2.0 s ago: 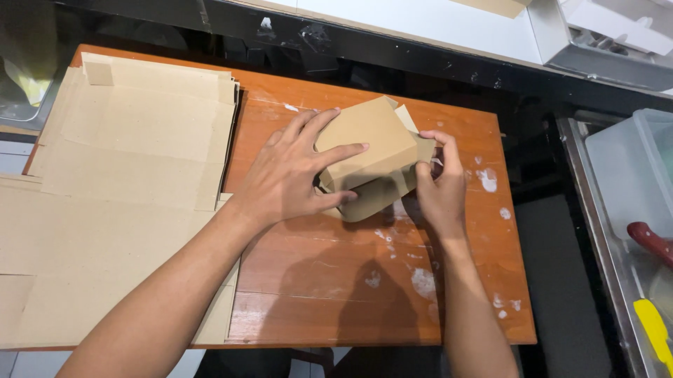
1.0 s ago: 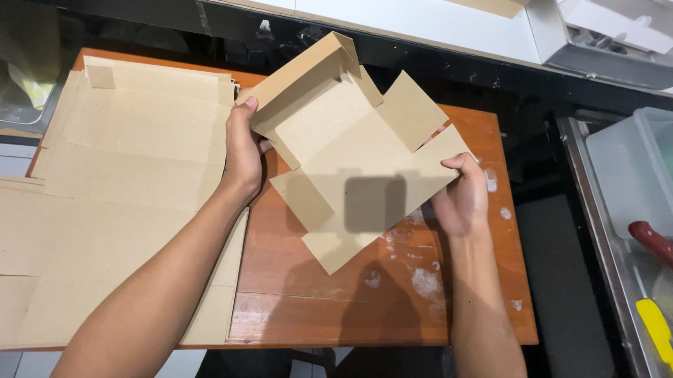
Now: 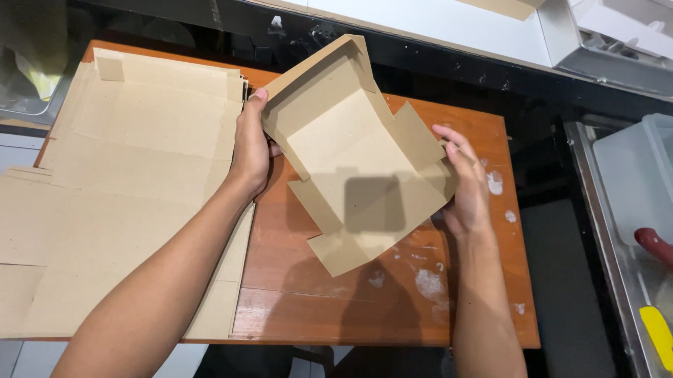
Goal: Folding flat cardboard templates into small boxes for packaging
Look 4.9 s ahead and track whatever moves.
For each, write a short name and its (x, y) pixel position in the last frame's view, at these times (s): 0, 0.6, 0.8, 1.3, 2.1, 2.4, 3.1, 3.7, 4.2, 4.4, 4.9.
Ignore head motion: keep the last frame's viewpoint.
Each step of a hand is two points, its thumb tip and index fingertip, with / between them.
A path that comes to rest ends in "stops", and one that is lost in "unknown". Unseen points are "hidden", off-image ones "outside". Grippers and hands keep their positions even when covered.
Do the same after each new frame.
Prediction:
brown cardboard folding box: (355, 155) (354, 154) (355, 153) (354, 153) (365, 160) (380, 175) (372, 167) (376, 150) (373, 142) (369, 142) (359, 138)
left hand: (265, 87)/(281, 93) (264, 87)/(282, 95) (265, 87)/(283, 95) (263, 85)/(281, 95) (284, 104)/(304, 97) (349, 201)/(356, 148) (343, 182)/(350, 132) (335, 197)/(347, 131) (344, 184)/(343, 139) (353, 190)/(339, 145) (351, 173)/(332, 128)
right hand: (448, 149)/(438, 129) (432, 154)/(434, 136) (432, 154)/(435, 135) (434, 153)/(436, 137) (435, 153)/(438, 136) (432, 157)/(449, 136) (441, 147)/(438, 140) (383, 207)/(442, 108) (362, 207)/(404, 126) (353, 210)/(391, 129) (342, 200)/(389, 121)

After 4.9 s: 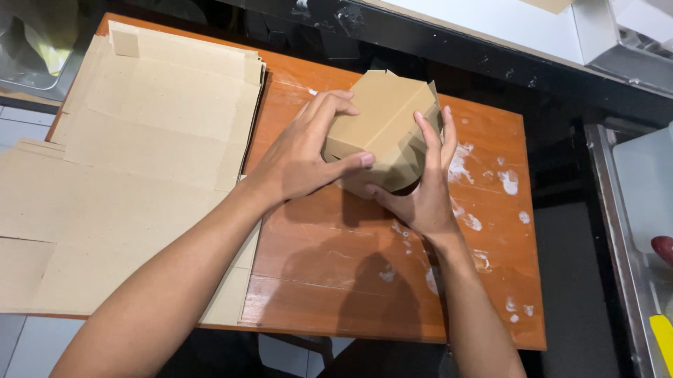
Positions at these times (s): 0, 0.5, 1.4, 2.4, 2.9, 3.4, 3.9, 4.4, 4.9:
brown cardboard folding box: (383, 129) (388, 131) (384, 137) (389, 148) (384, 169) (409, 180) (403, 191) (409, 181) (389, 183)
left hand: (373, 165)/(356, 117) (376, 188)/(381, 127) (364, 197)/(377, 124) (362, 207)/(358, 112) (358, 171)/(348, 138) (352, 200)/(378, 145) (352, 217)/(366, 146) (353, 226)/(372, 141) (363, 209)/(346, 158)
right hand: (360, 193)/(415, 113) (355, 189)/(450, 109) (354, 172)/(420, 107) (356, 145)/(425, 100) (429, 139)/(405, 95) (435, 108)/(420, 99) (417, 135)/(398, 131) (441, 117)/(423, 102) (403, 149)/(378, 136)

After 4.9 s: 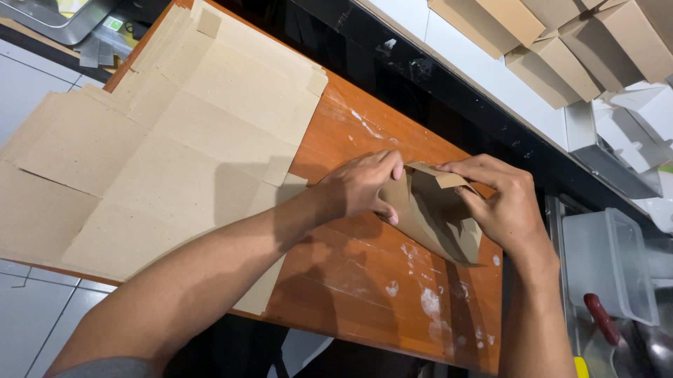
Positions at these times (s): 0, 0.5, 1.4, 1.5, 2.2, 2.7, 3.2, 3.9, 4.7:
brown cardboard folding box: (435, 210) (430, 199) (448, 209) (450, 206) (441, 210) (444, 201) (439, 196) (443, 194) (446, 195)
left hand: (400, 226)/(395, 180) (392, 199)/(415, 148) (413, 220)/(425, 176) (414, 213)/(427, 173) (424, 186)/(430, 171) (420, 215)/(433, 182) (389, 207)/(426, 189) (405, 210)/(431, 189) (406, 203)/(434, 175)
right hand: (459, 185)/(442, 170) (431, 227)/(426, 192) (462, 267)/(504, 255) (464, 264)/(506, 254) (455, 257)/(476, 237) (434, 241)/(477, 223) (454, 241)/(479, 220) (475, 246)/(492, 223) (495, 240)/(500, 215)

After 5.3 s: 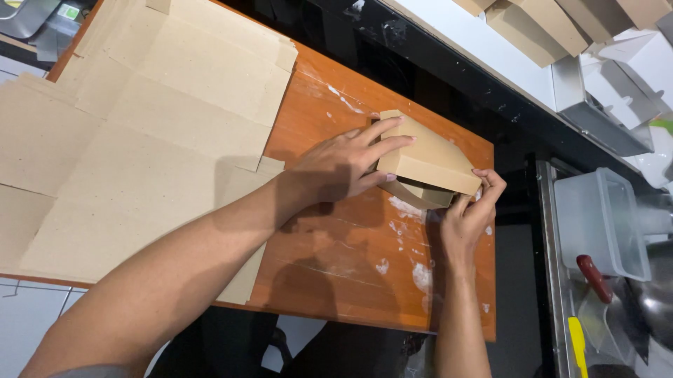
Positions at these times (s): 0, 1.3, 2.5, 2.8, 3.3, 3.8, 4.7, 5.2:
brown cardboard folding box: (428, 161) (430, 163) (416, 157) (413, 157) (412, 159) (412, 149) (401, 132) (404, 127)
left hand: (389, 179)/(410, 145) (383, 178)/(409, 145) (387, 164)/(401, 127) (375, 173)/(395, 137) (367, 181)/(388, 141) (379, 182)/(396, 132) (375, 136)/(379, 75) (383, 194)/(394, 85)
right hand: (475, 184)/(480, 176) (488, 182)/(478, 163) (483, 153)/(471, 137) (465, 176)/(467, 154) (447, 182)/(462, 165) (435, 152)/(460, 140) (444, 173)/(443, 146) (418, 173)/(434, 151)

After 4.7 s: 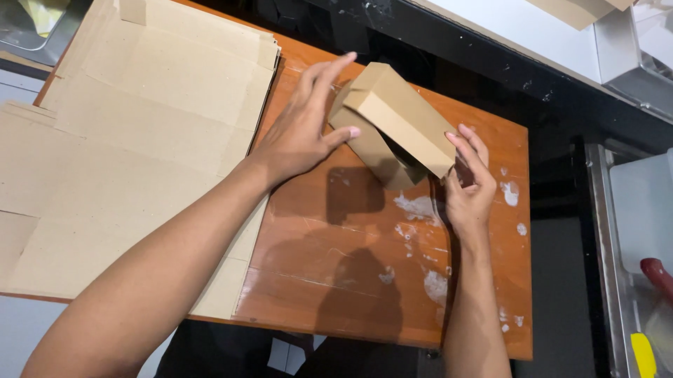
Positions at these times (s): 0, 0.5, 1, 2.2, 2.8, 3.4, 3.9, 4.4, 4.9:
brown cardboard folding box: (392, 124) (393, 119) (410, 112) (381, 115) (375, 120) (389, 114) (394, 131) (395, 135) (387, 135)
left hand: (357, 132)/(355, 60) (370, 198)/(372, 71) (381, 194)/(371, 71) (355, 183)/(363, 77) (354, 163)/(344, 54) (347, 142)/(345, 93) (352, 177)/(342, 124) (359, 181)/(347, 137) (346, 161)/(349, 93)
right hand: (451, 168)/(448, 137) (418, 170)/(435, 144) (462, 163)/(459, 145) (387, 181)/(398, 146) (410, 165)/(415, 142) (419, 168)/(431, 129) (442, 160)/(449, 130) (420, 168)/(437, 129) (405, 179)/(428, 131)

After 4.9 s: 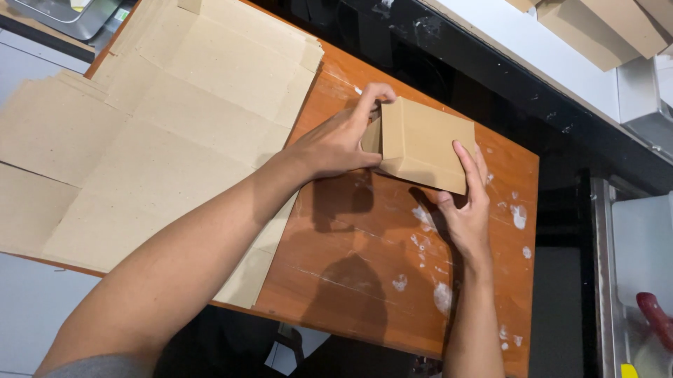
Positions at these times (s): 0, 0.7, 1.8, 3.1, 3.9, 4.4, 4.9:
brown cardboard folding box: (423, 145) (437, 134) (460, 168) (463, 153) (458, 153) (469, 153) (470, 146)
left hand: (382, 165)/(394, 101) (403, 138)/(419, 90) (450, 145)/(454, 127) (441, 155)/(448, 79) (439, 153)/(453, 107) (437, 167)/(461, 102) (427, 152)/(450, 136)
right hand: (434, 189)/(459, 145) (463, 173)/(483, 139) (487, 176)/(477, 158) (475, 178)/(503, 142) (463, 179)/(489, 152) (466, 188)/(509, 145) (483, 176)/(482, 157)

